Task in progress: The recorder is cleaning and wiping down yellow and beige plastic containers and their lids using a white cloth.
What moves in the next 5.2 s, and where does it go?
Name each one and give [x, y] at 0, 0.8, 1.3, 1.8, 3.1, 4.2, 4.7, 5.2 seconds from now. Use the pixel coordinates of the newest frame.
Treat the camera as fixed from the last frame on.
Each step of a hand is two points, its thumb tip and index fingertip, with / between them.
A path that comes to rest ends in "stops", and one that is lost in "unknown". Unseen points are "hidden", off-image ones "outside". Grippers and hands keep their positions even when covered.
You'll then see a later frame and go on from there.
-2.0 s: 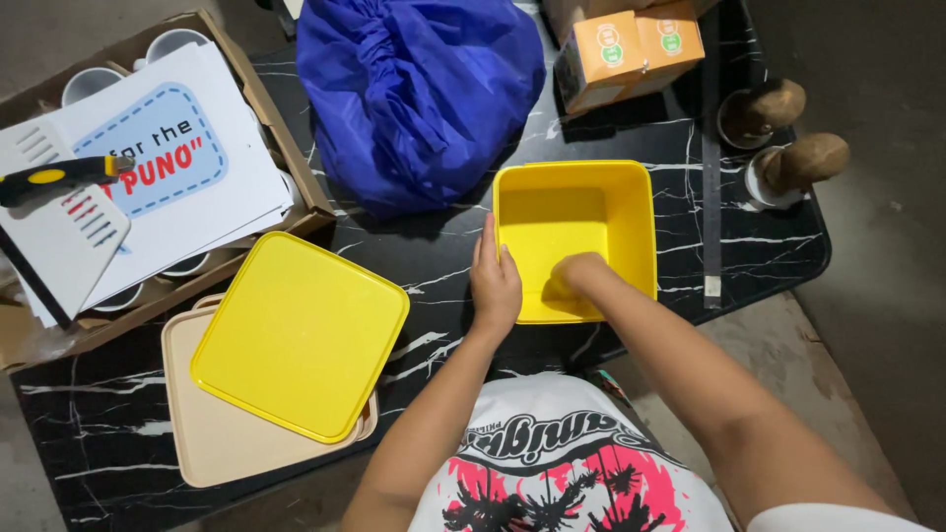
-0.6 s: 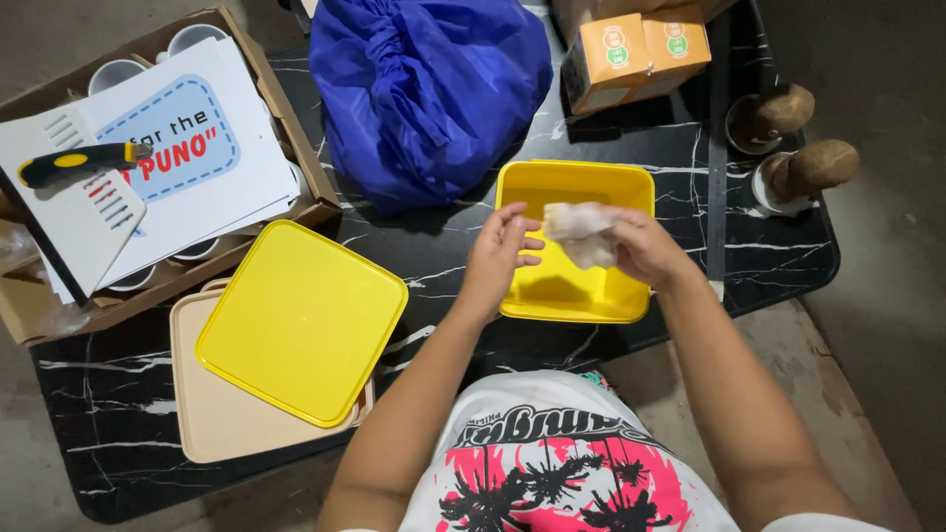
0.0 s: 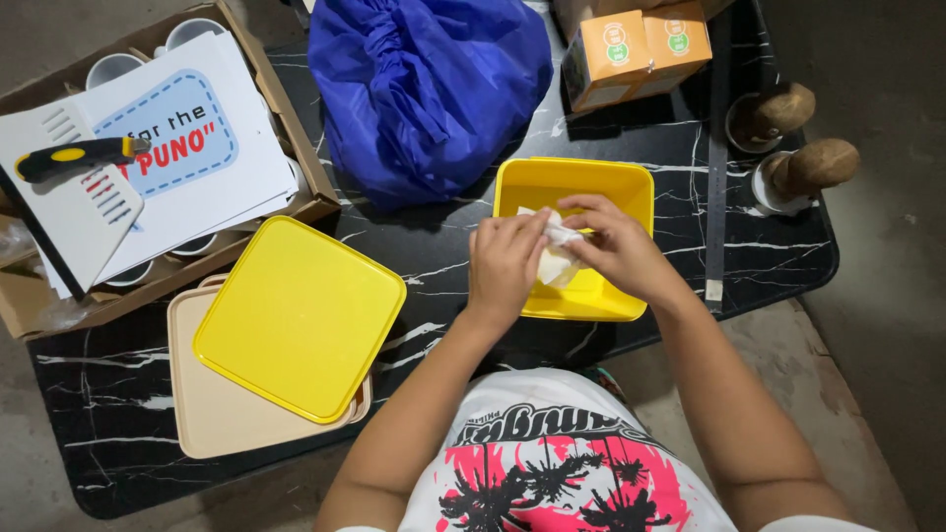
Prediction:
small white wiping cloth: [553, 247] [531, 208] [496, 237] [496, 279] [500, 213] [501, 298] [500, 292] [499, 285]
left hand: [547, 242]/[547, 212] [523, 205]/[524, 194] [486, 228]/[489, 211] [479, 226]/[491, 213] [483, 228]/[488, 215] [490, 229]/[486, 214] [508, 209]/[506, 196] [506, 293]/[488, 268]
right hand: [568, 245]/[562, 228] [537, 230]/[530, 190] [505, 243]/[502, 237] [494, 275]/[493, 272] [504, 194]/[500, 191] [510, 305]/[509, 303] [518, 279]/[519, 278] [506, 282]/[493, 273]

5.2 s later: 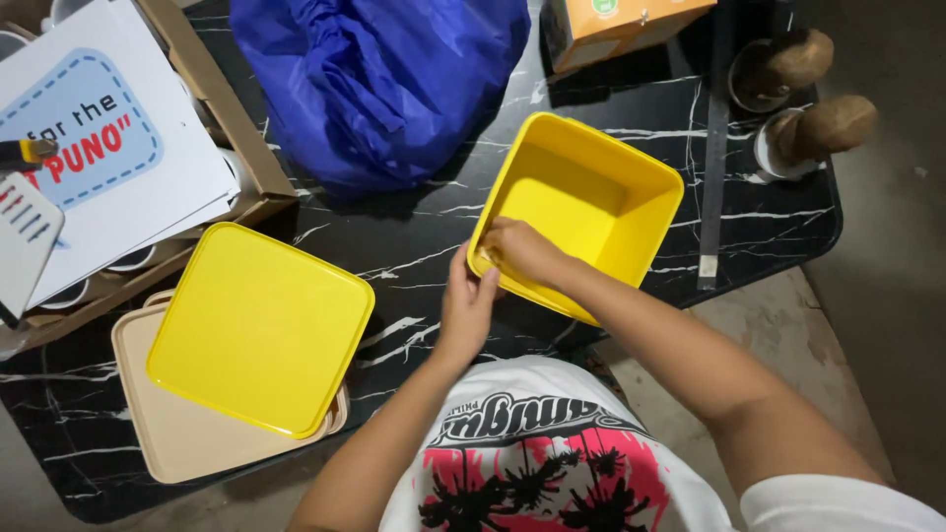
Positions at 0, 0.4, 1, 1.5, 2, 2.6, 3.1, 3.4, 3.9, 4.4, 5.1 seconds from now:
yellow square plastic container: [576, 219] [559, 246] [554, 238] [553, 230] [551, 227] [571, 225] [568, 221] [570, 224] [573, 208] [572, 209] [572, 219]
small white wiping cloth: [486, 257] [492, 220] [482, 224] [472, 200] [498, 292] [496, 220] [512, 231] [523, 238] [542, 251] [518, 219] [510, 226]
left hand: [493, 271]/[473, 242] [468, 206]/[467, 190] [457, 203]/[458, 180] [465, 203]/[451, 176] [462, 197]/[452, 170] [476, 180]/[451, 146] [485, 238]/[472, 203] [486, 241]/[475, 209] [485, 215]/[478, 184] [462, 219]/[466, 198] [468, 224]/[481, 208]
right hand: [493, 254]/[479, 244] [498, 213]/[491, 204] [489, 225]/[480, 221] [472, 211]/[472, 213] [492, 282]/[499, 278] [507, 232]/[496, 224] [501, 279]/[496, 274] [520, 280]/[515, 279] [550, 245]/[540, 244] [523, 216]/[517, 212] [511, 231]/[505, 216]

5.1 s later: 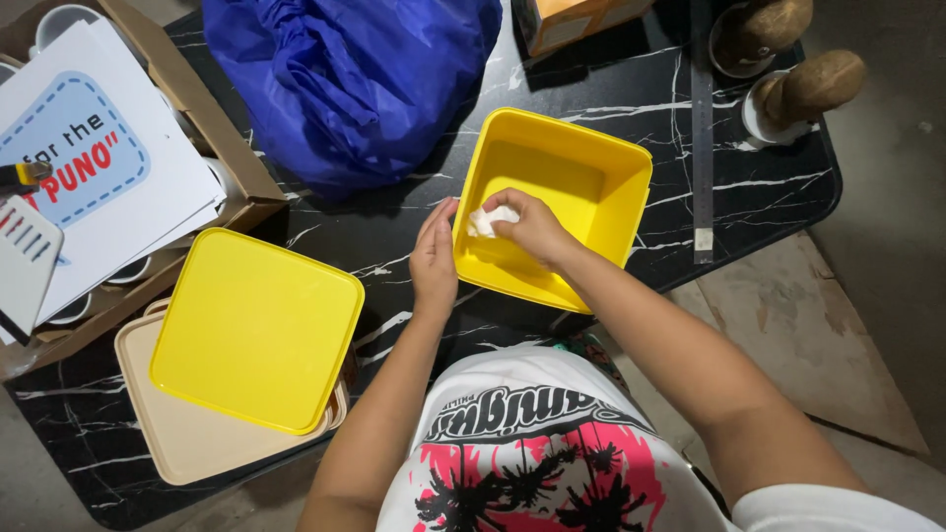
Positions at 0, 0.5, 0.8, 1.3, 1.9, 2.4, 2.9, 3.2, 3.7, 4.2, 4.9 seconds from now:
yellow square plastic container: [551, 210] [548, 210] [547, 208] [546, 205] [548, 207] [518, 218] [515, 216] [514, 216] [518, 213] stops
small white wiping cloth: [489, 222] [478, 237] [467, 250] [472, 225] [480, 227] [486, 228] [456, 254] [477, 252] [509, 250] [503, 265] [492, 291]
left hand: [443, 223]/[456, 207] [440, 225]/[452, 209] [432, 224]/[448, 207] [434, 226]/[450, 211] [448, 246]/[448, 226] [405, 175]/[397, 159] [433, 244]/[419, 215] stops
right hand: [490, 227]/[484, 212] [472, 245]/[472, 231] [458, 258]/[457, 243] [458, 234]/[464, 220] [479, 219]/[481, 214] [488, 225]/[482, 221] [460, 252]/[456, 248] [464, 280]/[450, 267] [517, 249]/[503, 248] [486, 282]/[485, 276] [497, 291]/[489, 300]

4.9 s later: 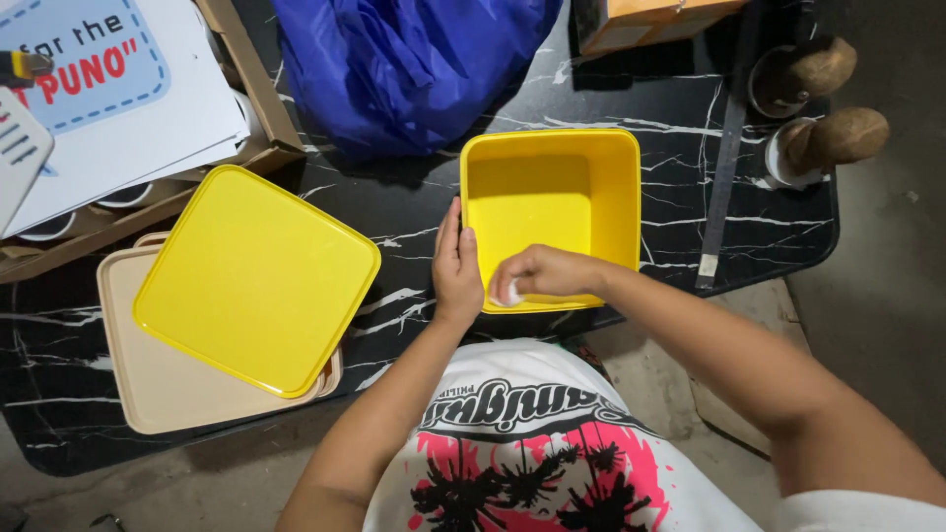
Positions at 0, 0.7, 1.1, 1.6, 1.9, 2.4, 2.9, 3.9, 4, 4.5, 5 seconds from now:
yellow square plastic container: [550, 220] [570, 204] [537, 190] [526, 193] [527, 195] [532, 204] [524, 198] [564, 201] [568, 204] [571, 211] [682, 174]
small white wiping cloth: [510, 293] [591, 227] [562, 220] [542, 251] [515, 244] [511, 260] hidden hidden hidden hidden [724, 297]
left hand: [467, 231]/[458, 202] [488, 230]/[485, 169] [462, 226]/[457, 161] [447, 227]/[441, 165] [443, 229]/[436, 167] [443, 236]/[436, 178] [439, 234]/[424, 173] [504, 272]/[517, 214] [510, 276]/[527, 220] [498, 282]/[521, 234] [552, 264]/[515, 201]
right hand: [515, 293]/[507, 301] [607, 219]/[588, 216] [576, 210]/[569, 206] [553, 250]/[533, 227] [518, 246]/[504, 223] [510, 266]/[508, 257] [511, 258]/[517, 254] [520, 225]/[516, 204] [514, 221]/[516, 199] [530, 284]/[509, 269] [745, 304]/[735, 287]

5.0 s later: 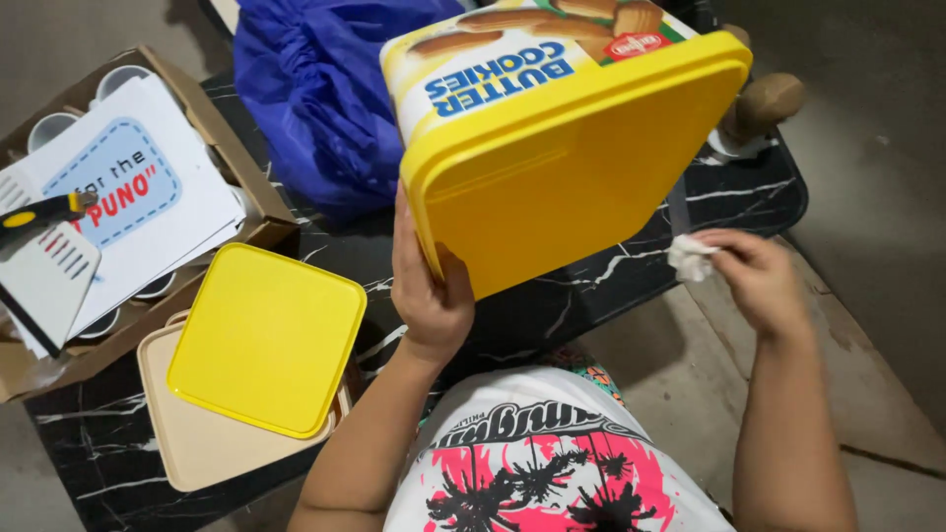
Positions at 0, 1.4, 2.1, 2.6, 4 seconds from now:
yellow square plastic container: [562, 148] [600, 107] [645, 189] [618, 182] [538, 169]
small white wiping cloth: [690, 259] [676, 297] [752, 250] [829, 203] hidden
left hand: [456, 241]/[406, 196] [467, 192]/[428, 145] [496, 252]/[489, 202] [475, 253]/[456, 198] [442, 246]/[415, 200]
right hand: [712, 260]/[697, 246] [696, 303]/[685, 292] [787, 236]/[775, 227] [837, 218]/[843, 207] [483, 248]/[462, 239]

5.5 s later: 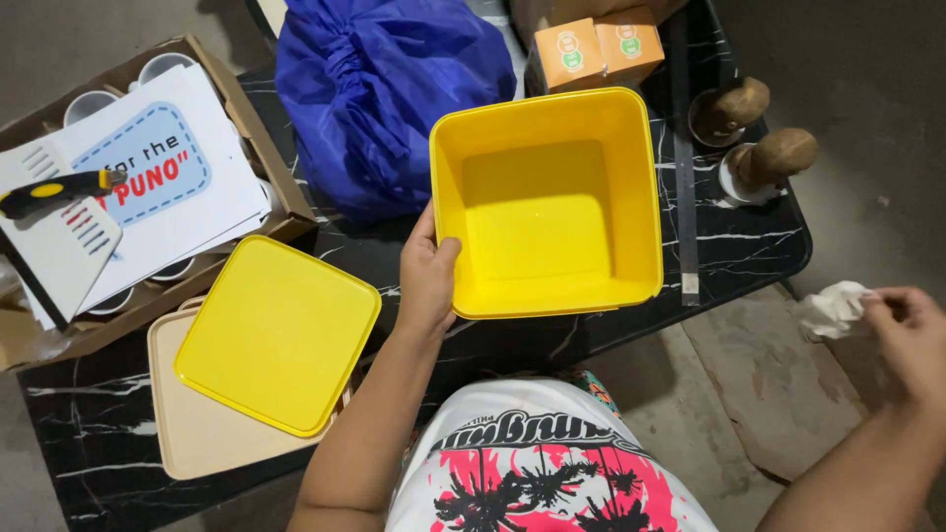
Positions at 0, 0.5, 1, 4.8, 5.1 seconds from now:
yellow square plastic container: [547, 204] [537, 213] [498, 247] [429, 258] [429, 258]
small white wiping cloth: [834, 310] [808, 253] [654, 202] hidden hidden
left hand: [462, 237]/[454, 189] [454, 249]/[440, 197] [423, 286]/[403, 238] [384, 305]/[362, 284] [506, 290]/[481, 243]
right hand: [862, 302]/[864, 305] [840, 255]/[844, 251] [697, 189]/[698, 185] outside [579, 77]/[530, 78]

